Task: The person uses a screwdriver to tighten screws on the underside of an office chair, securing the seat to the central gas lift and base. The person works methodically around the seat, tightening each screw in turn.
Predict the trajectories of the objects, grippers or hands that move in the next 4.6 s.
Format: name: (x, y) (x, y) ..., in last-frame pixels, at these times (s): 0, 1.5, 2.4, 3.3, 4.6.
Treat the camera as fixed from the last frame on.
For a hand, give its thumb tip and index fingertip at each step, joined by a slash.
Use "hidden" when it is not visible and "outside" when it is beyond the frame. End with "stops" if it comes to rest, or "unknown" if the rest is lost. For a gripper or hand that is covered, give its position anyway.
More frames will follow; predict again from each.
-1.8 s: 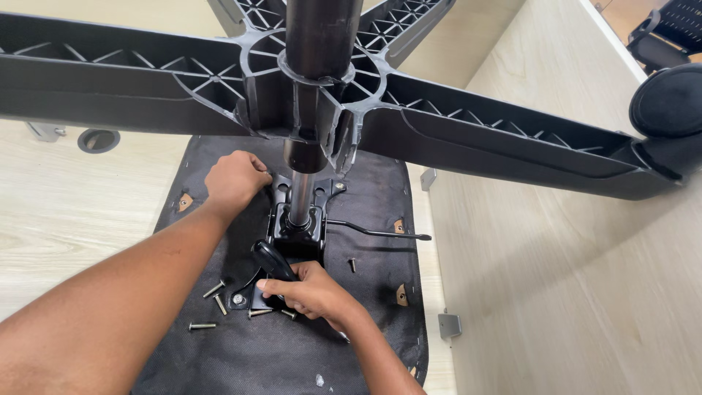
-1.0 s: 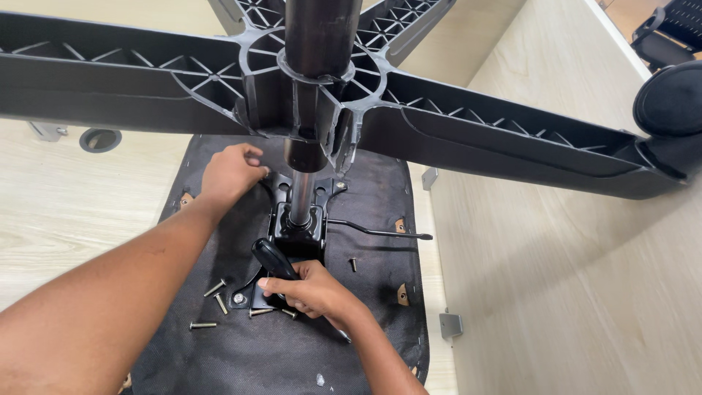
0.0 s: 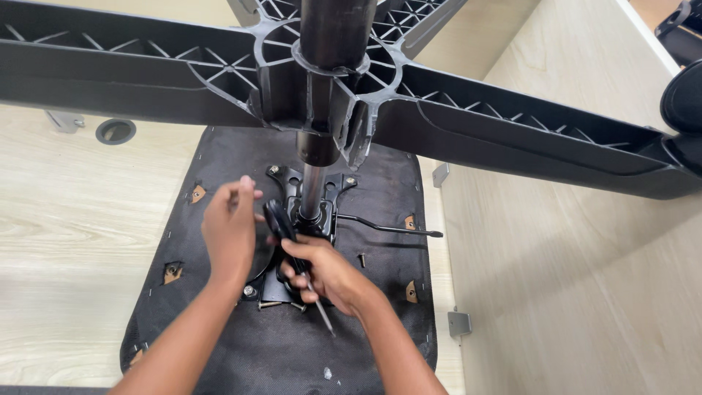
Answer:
black-handled screwdriver: (296, 261) (216, 158) (211, 159) (198, 180) (257, 141)
left hand: (251, 181)/(258, 192) (231, 146)/(212, 139) (219, 146)/(202, 144) (199, 164)/(174, 177) (277, 142)/(250, 131)
right hand: (284, 245)/(270, 249) (322, 248)/(337, 239) stops

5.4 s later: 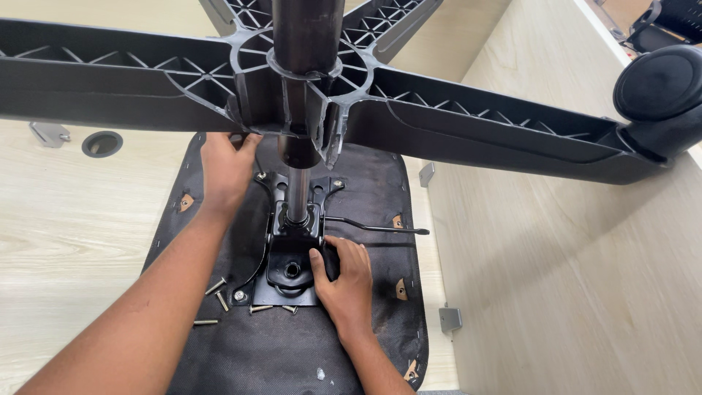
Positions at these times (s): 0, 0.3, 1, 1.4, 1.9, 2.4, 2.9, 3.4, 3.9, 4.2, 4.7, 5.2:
black-handled screwdriver: (240, 142) (244, 143) (237, 143) (227, 146) (218, 147) (219, 146) (245, 141) (242, 143) (237, 140) (235, 141) (232, 142) (238, 143)
left hand: (259, 133)/(244, 127) (261, 136)/(253, 128) (248, 143)/(235, 132) (242, 146)/(232, 140) (231, 141)/(210, 138) (226, 148)/(203, 130) (267, 141)/(243, 134) (259, 136)/(242, 124) (239, 131)/(231, 125) (247, 134)/(216, 119) (249, 140)/(236, 137) (254, 136)/(233, 123)

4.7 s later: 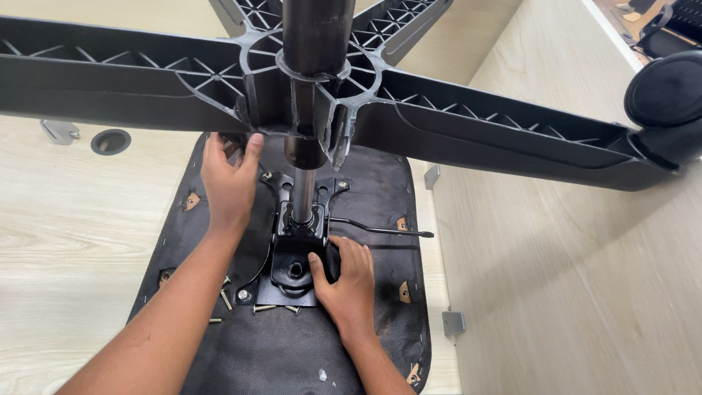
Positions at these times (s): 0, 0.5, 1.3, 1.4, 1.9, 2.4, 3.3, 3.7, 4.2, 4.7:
left hand: (255, 140)/(242, 137) (260, 136)/(240, 123) (272, 141)/(243, 137) (273, 142)/(249, 140) (261, 139)/(238, 139) (255, 138)/(226, 129) (253, 134)/(237, 138) (242, 138)/(219, 130) (248, 135)/(211, 138) (253, 132)/(233, 142)

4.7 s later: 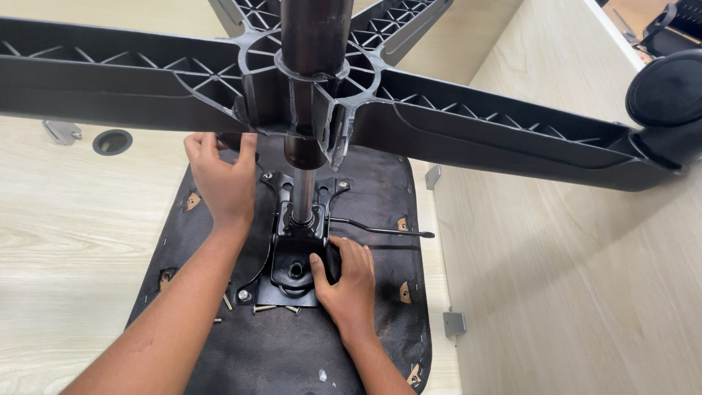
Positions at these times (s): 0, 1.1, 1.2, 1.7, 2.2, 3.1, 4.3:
black-handled screwdriver: (235, 144) (234, 145) (237, 145) (239, 161) (239, 154) (241, 147) (234, 150)
left hand: (253, 133)/(233, 143) (248, 132)/(237, 145) (258, 133)/(239, 146) (254, 148)/(218, 137) (248, 156)/(225, 130) (241, 140)/(224, 125) (246, 132)/(224, 140)

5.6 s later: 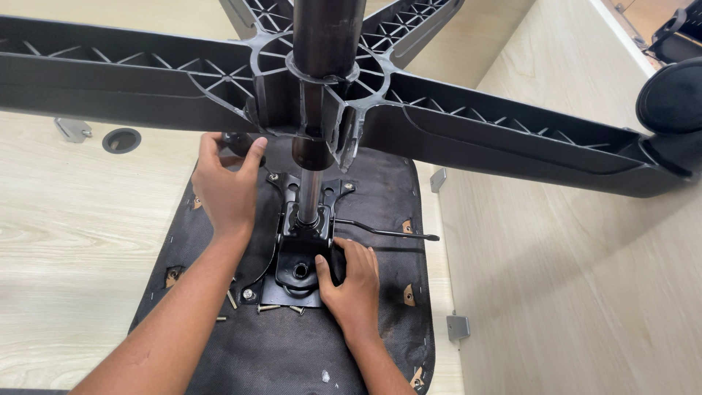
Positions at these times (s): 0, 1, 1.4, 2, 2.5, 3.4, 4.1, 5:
black-handled screwdriver: (246, 148) (255, 144) (254, 144) (259, 143) (261, 145) (261, 147) (265, 144) (254, 142)
left hand: (265, 142)/(236, 145) (270, 135)/(254, 130) (261, 134)/(253, 129) (276, 135)/(258, 127) (268, 135)/(266, 134) (279, 142)/(264, 136) (278, 141)/(268, 136) (245, 124)/(242, 125)

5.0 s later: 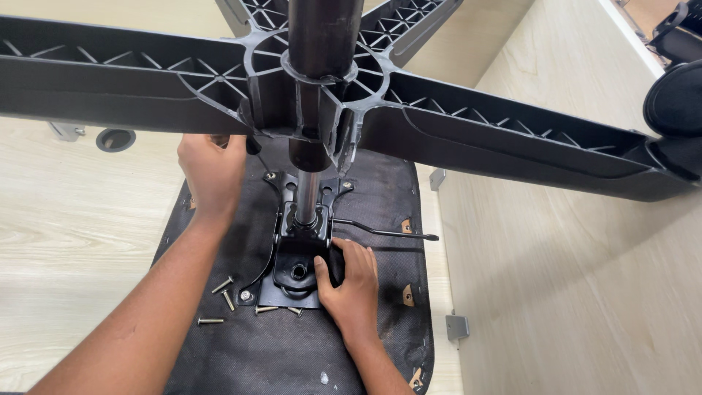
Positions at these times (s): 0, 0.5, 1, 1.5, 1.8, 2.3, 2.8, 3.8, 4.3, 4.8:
black-handled screwdriver: (249, 142) (255, 141) (221, 169) (214, 257) (206, 265) (207, 267) (208, 268) stops
long silver screw: (294, 311) (294, 311) (294, 311) (294, 311) (294, 311) (284, 317) (328, 285) (394, 237) (421, 240) (411, 226)
left hand: (239, 123)/(237, 125) (246, 124)/(246, 127) (210, 117)/(208, 123) (242, 207)/(229, 204) (232, 212)/(230, 218) stops
right hand: (318, 257)/(334, 240) (317, 258)/(335, 242) (318, 257)/(334, 241) (315, 266)/(328, 259) (291, 317)/(305, 305) (289, 331)/(292, 315) (264, 329)/(266, 321) (392, 238)/(399, 236) (412, 224)/(419, 231) (405, 222)/(414, 232)

